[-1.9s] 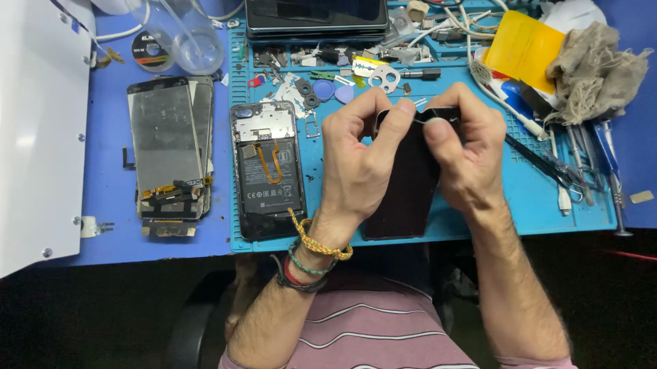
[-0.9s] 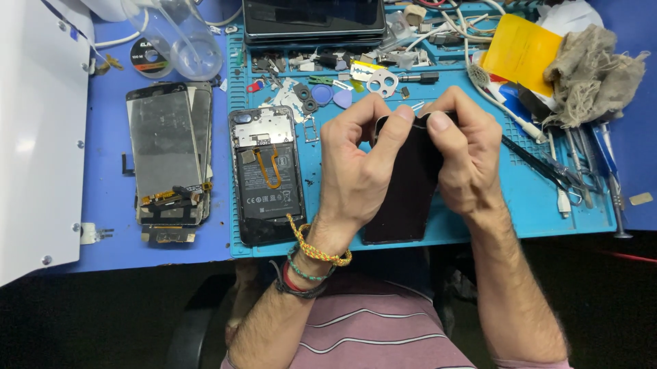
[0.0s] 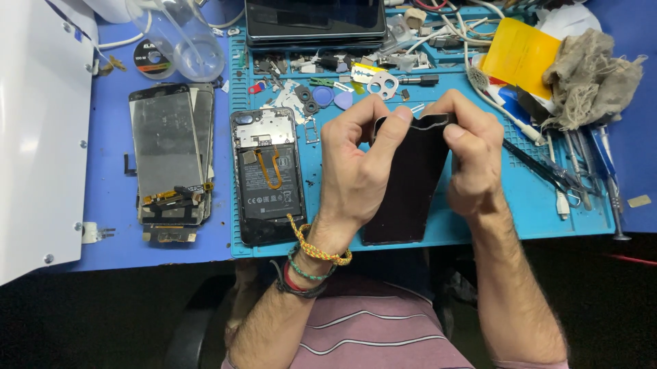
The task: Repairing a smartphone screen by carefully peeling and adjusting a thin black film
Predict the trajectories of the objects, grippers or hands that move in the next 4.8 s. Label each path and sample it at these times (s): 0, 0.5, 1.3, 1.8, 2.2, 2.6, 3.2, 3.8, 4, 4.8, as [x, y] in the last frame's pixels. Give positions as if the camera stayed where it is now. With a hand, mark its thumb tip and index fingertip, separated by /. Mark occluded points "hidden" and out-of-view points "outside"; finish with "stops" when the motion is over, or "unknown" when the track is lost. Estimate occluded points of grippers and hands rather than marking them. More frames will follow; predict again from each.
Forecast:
left hand: [404, 109]/[379, 148] [408, 110]/[383, 147] [406, 109]/[381, 146] [406, 109]/[386, 147] [407, 109]/[384, 148] [394, 108]/[424, 114] [431, 108]/[424, 123] [433, 110]/[423, 128] [433, 110]/[422, 126] [440, 114]/[425, 136]
right hand: [451, 129]/[426, 133] [446, 117]/[445, 146] [446, 111]/[462, 154] [451, 118]/[447, 136] [471, 122]/[453, 142] [462, 119]/[444, 142] [463, 118]/[445, 140] [476, 121]/[448, 137] [459, 118]/[451, 142] [462, 121]/[457, 151]

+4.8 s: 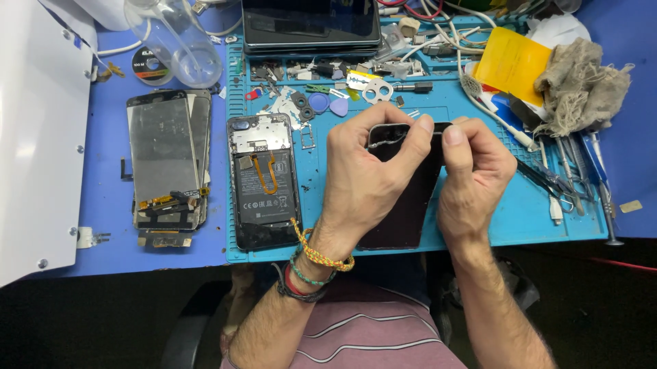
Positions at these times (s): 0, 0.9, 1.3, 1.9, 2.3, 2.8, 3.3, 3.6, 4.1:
left hand: [429, 122]/[416, 143] [424, 118]/[397, 149] [421, 116]/[397, 149] [420, 115]/[393, 149] [419, 116]/[391, 149] [421, 118]/[396, 149] [417, 115]/[388, 148] stops
right hand: [452, 129]/[448, 158] [447, 129]/[444, 157] [451, 134]/[444, 159] [455, 129]/[453, 164] [445, 127]/[445, 165] [449, 139]/[447, 163] [455, 139]/[440, 155] [440, 146]/[437, 154] [448, 127]/[443, 151]

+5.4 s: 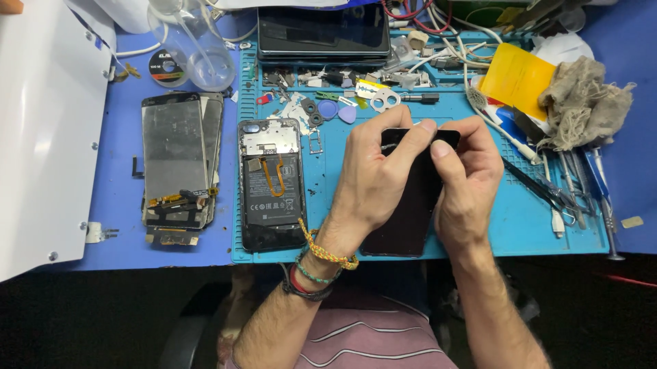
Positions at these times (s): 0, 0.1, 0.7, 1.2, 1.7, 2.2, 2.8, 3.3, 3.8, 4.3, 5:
left hand: [431, 122]/[402, 153] [428, 122]/[400, 152] [431, 121]/[401, 151] [432, 122]/[404, 154] [428, 121]/[399, 152] [374, 117]/[396, 139] [396, 126]/[384, 166] [393, 122]/[379, 166] stops
right hand: [438, 144]/[442, 145] [449, 155]/[442, 143] [450, 144]/[448, 161] [455, 152]/[452, 154] [450, 143]/[451, 155] [444, 143]/[440, 148] [429, 137]/[418, 146] [422, 141]/[416, 150] [417, 142]/[414, 147] [426, 147]/[417, 153] [410, 147]/[417, 150]

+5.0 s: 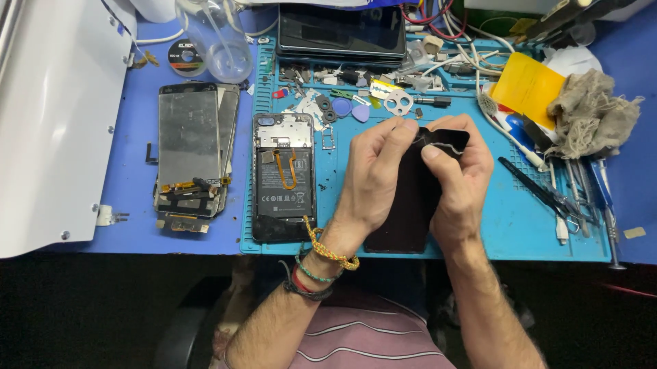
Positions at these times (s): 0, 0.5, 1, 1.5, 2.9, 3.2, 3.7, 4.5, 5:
left hand: [411, 119]/[395, 162] [412, 119]/[392, 161] [411, 119]/[393, 161] [412, 122]/[402, 161] [413, 142]/[415, 141] [434, 141]/[416, 140] [423, 142]/[417, 139] [416, 150]/[422, 133] [442, 143]/[422, 133]
right hand: [427, 143]/[432, 148] [440, 135]/[429, 144] [424, 136]/[424, 142] [444, 137]/[436, 144] [462, 134]/[446, 148] stops

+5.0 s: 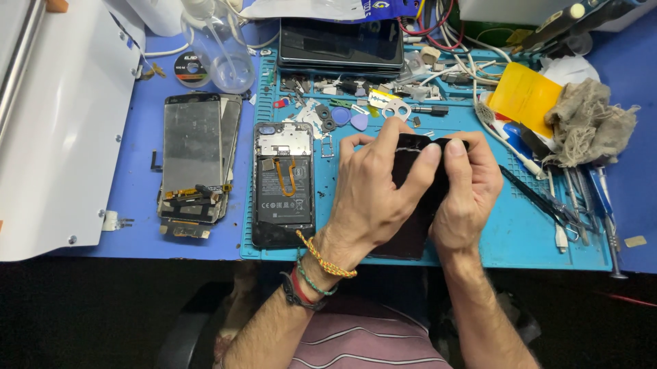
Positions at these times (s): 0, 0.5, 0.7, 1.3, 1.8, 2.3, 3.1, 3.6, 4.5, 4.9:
left hand: [433, 152]/[415, 142] [425, 144]/[415, 149] [426, 150]/[420, 151] [427, 143]/[419, 150] [413, 141]/[413, 160] [397, 145]/[421, 157] [398, 148]/[406, 151] [393, 153]/[405, 152] [398, 154]/[401, 157] [389, 156]/[402, 160]

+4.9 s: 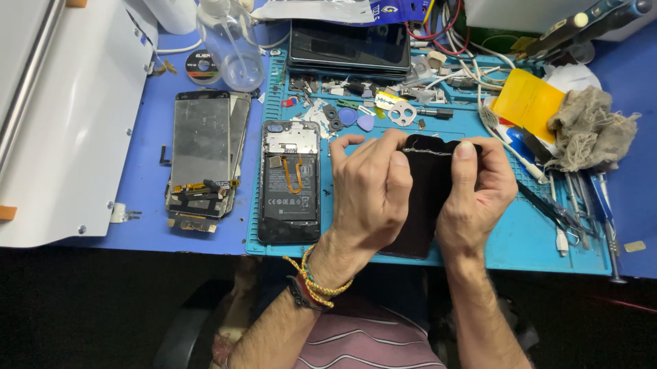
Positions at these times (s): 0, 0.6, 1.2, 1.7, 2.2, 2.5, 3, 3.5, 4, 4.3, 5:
left hand: [399, 152]/[411, 158] [420, 141]/[416, 155] [409, 150]/[413, 162] [386, 157]/[409, 173] [380, 161]/[404, 176] [403, 156]/[402, 177] [403, 153]/[398, 172] [381, 158]/[401, 176] [400, 154]/[413, 165] [406, 151]/[413, 167] [403, 157]/[419, 162]
right hand: [471, 146]/[454, 152] [469, 145]/[452, 151] [467, 146]/[451, 153] [475, 147]/[459, 153] [466, 147]/[451, 154] [463, 147]/[451, 154] [465, 145]/[448, 160] [449, 139]/[447, 148] [445, 141]/[441, 149] stops

